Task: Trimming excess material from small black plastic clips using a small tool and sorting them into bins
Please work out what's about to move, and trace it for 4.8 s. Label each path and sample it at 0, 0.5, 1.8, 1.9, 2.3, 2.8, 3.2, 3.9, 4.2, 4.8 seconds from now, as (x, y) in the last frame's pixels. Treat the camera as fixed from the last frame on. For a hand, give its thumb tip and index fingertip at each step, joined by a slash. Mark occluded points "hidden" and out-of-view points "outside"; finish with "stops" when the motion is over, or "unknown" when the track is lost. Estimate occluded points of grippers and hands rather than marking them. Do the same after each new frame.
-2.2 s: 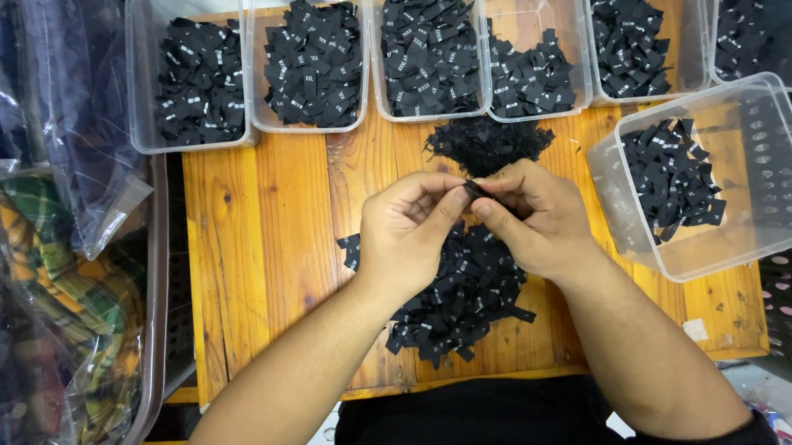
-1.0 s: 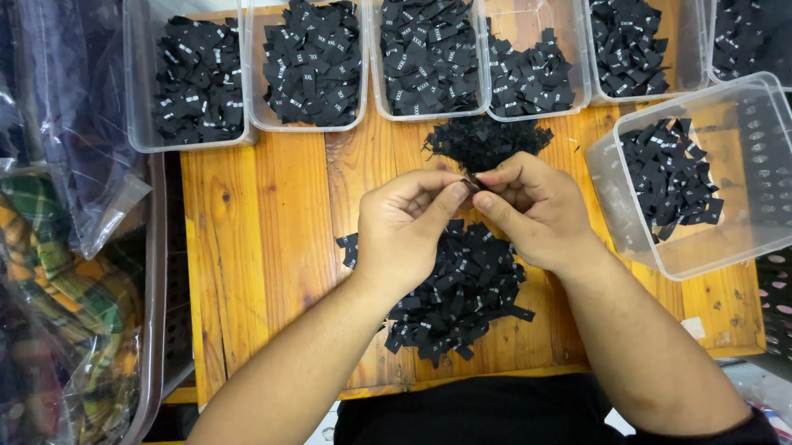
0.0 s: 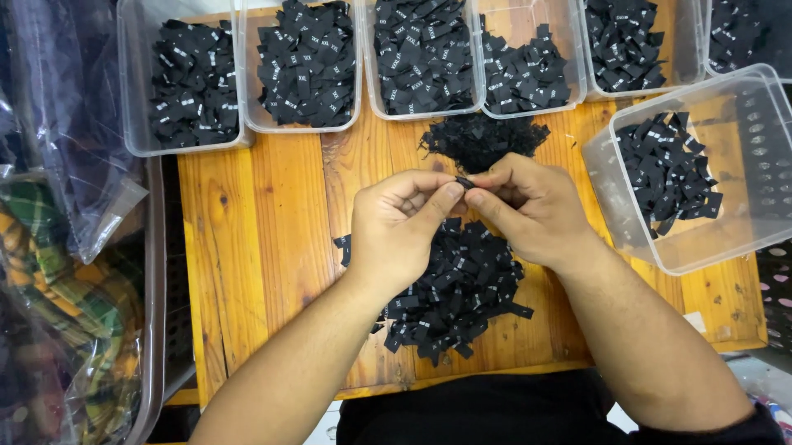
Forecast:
black thread snips: (480, 189) (480, 186) (483, 192) (484, 192) (483, 171) (487, 194) (477, 177) (483, 188) stops
small black label: (462, 182) (459, 179) (462, 184) (463, 184) (438, 165) (438, 167) (445, 170) (457, 181) stops
left hand: (457, 186)/(461, 176) (456, 183)/(460, 172) (455, 187)/(462, 180) (456, 186)/(463, 179) (428, 169)/(434, 160) (431, 170)/(439, 162) (435, 169)/(443, 162) (449, 181)/(454, 178) stops
right hand: (472, 194)/(472, 185) (478, 194)/(476, 184) (476, 198)/(475, 187) (475, 198)/(474, 187) (481, 174)/(480, 160) (464, 196)/(458, 177) (482, 183)/(473, 165) (471, 189)/(473, 178) stops

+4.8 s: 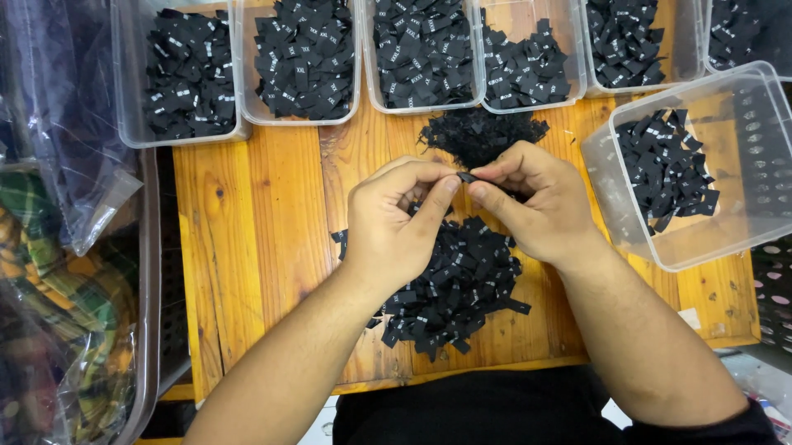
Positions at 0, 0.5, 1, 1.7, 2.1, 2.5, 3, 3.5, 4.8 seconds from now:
black thread snips: (488, 185) (485, 184) (487, 187) (526, 156) (525, 172) (537, 164) (547, 189) (758, 169) (472, 182)
left hand: (452, 176)/(457, 173) (450, 177)/(458, 176) (451, 178)/(460, 177) (421, 172)/(456, 168) (440, 182)/(460, 161) (452, 179)/(465, 148) (439, 205)/(460, 188) (427, 204)/(444, 198) (423, 218)/(428, 204)
right hand: (478, 184)/(479, 175) (475, 189)/(477, 174) (474, 189)/(478, 176) (505, 154)/(500, 135) (473, 175)/(472, 167) (485, 166)/(486, 159) (513, 174)/(513, 171) (749, 176)/(767, 122) (455, 200)/(455, 143)

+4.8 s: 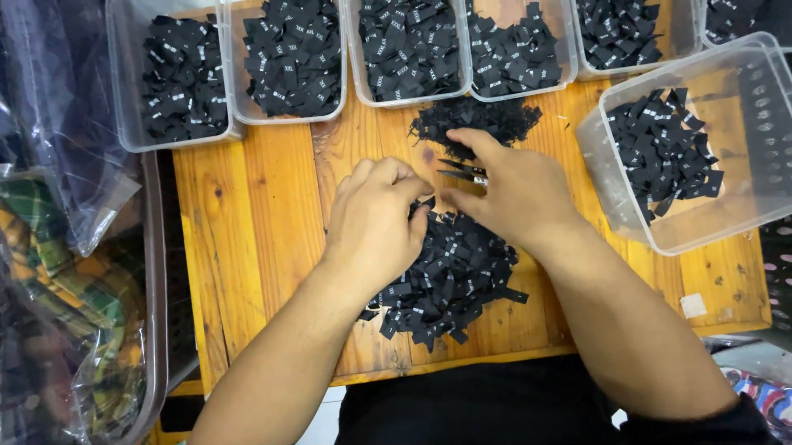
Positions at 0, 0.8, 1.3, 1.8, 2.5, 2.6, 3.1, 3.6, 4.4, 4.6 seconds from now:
black thread snips: (470, 174) (519, 151) (499, 188) (504, 182) (493, 175) (494, 175) (499, 178) (498, 180) (485, 190) (478, 190)
small black label: hidden (421, 190) (437, 178) (443, 175) (435, 179) (434, 180) (436, 184) (447, 189) (434, 173) (432, 174)
left hand: (422, 212)/(426, 198) (410, 191)/(410, 185) (434, 183)/(433, 162) (440, 187)/(438, 153) (432, 185)/(434, 166) (431, 184)/(433, 165) (437, 188)/(436, 171) (450, 196)/(450, 177) (426, 177)/(428, 166) (429, 178)/(430, 166)
right hand: (454, 193)/(452, 135) (500, 144)/(496, 108) (459, 189)/(458, 170) (465, 170)/(467, 165) (499, 156)/(476, 150) (503, 152)/(472, 154) (467, 185)/(466, 169) (462, 189)/(462, 179) (462, 196)/(464, 168) (456, 194)/(456, 169)

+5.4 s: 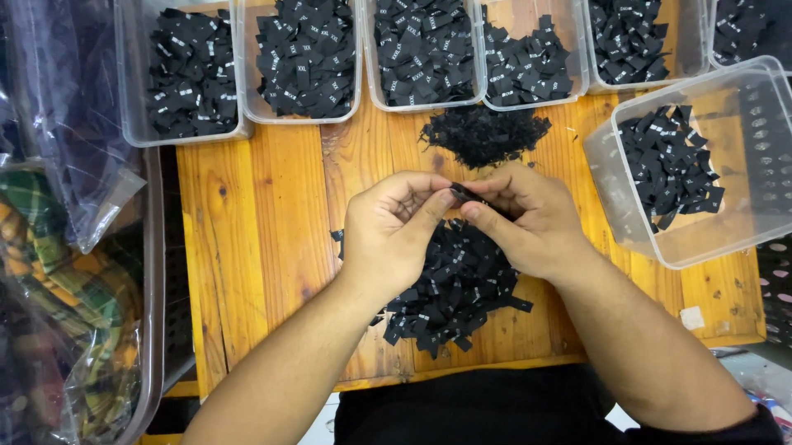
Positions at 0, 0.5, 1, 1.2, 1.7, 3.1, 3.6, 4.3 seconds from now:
black thread snips: (485, 203) (484, 204) (485, 205) (483, 203) (480, 202) (497, 166) (508, 171) (509, 170)
small black label: (454, 190) (455, 191) (456, 191) (454, 189) (456, 191) (469, 163) (461, 167) (446, 176)
left hand: (450, 193)/(451, 181) (450, 193)/(454, 181) (450, 192)/(452, 180) (450, 191)/(452, 179) (451, 190)/(455, 181) (461, 163)/(468, 158) (450, 174)/(460, 155) (436, 182)/(442, 156)
right hand: (466, 207)/(469, 189) (467, 205)/(467, 187) (466, 207)/(467, 191) (465, 207)/(468, 191) (465, 204)/(465, 192) (493, 170)/(492, 157) (493, 169)/(499, 149) (495, 166)/(498, 119)

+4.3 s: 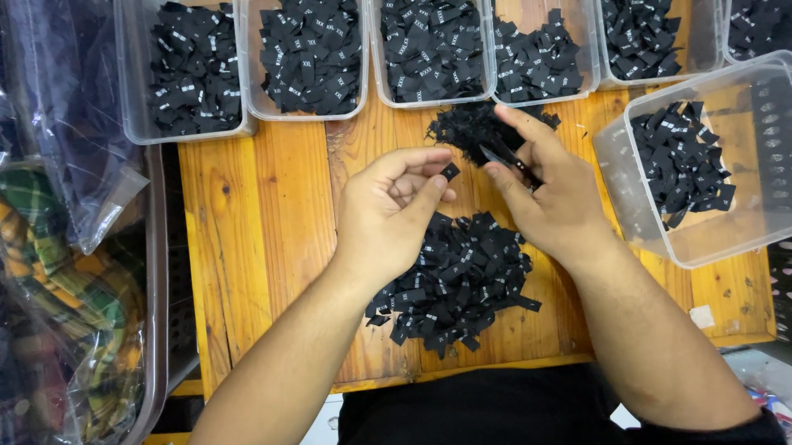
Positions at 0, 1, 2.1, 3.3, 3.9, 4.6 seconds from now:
black thread snips: (514, 166) (505, 190) (509, 188) (525, 168) stops
small black label: (449, 172) (450, 174) (463, 187) (465, 173) (469, 180) (469, 173)
left hand: (439, 179)/(446, 151) (449, 184)/(443, 152) (459, 187)/(466, 180) (453, 174)/(460, 157) (464, 185)/(467, 169) (464, 181)/(461, 175)
right hand: (499, 162)/(502, 114) (470, 196)/(469, 176) (478, 194)/(470, 177) (490, 174)/(485, 165) (484, 179)/(484, 171) (481, 179)/(483, 164)

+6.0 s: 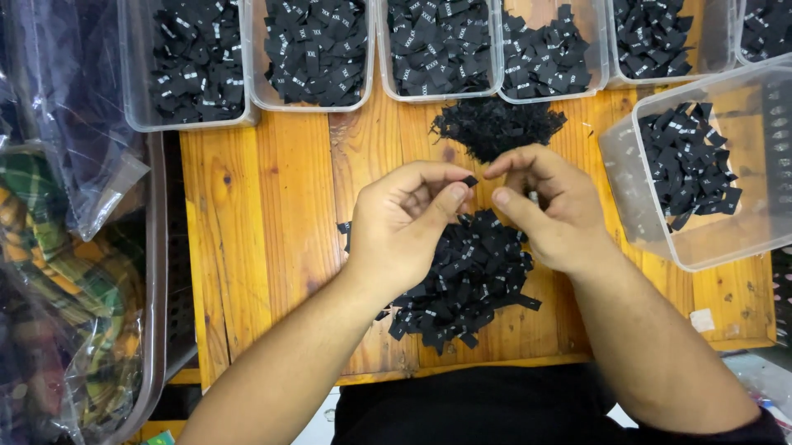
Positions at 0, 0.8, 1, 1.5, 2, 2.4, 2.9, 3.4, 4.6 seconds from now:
black thread snips: (530, 192) (489, 190) (491, 191) (488, 186) (485, 180) (483, 161) (526, 145) (572, 192) (517, 192)
small black label: (469, 182) (474, 183) (477, 183) (478, 180) (476, 175) (478, 159) (471, 154) (508, 177) hidden
left hand: (460, 186)/(467, 170) (468, 182)/(469, 170) (471, 187)/(473, 172) (471, 182)/(473, 170) (469, 177)/(471, 168) (469, 160)/(474, 153) (464, 158)/(469, 146) (481, 186)/(490, 153) (401, 197)/(420, 180)
right hand: (495, 189)/(489, 169) (490, 190)/(470, 195) (489, 189)/(469, 196) (487, 183)/(471, 202) (490, 182)/(477, 207) (489, 164)/(483, 194) (522, 152)/(501, 136) (526, 179)/(528, 170) (493, 196)/(492, 164)

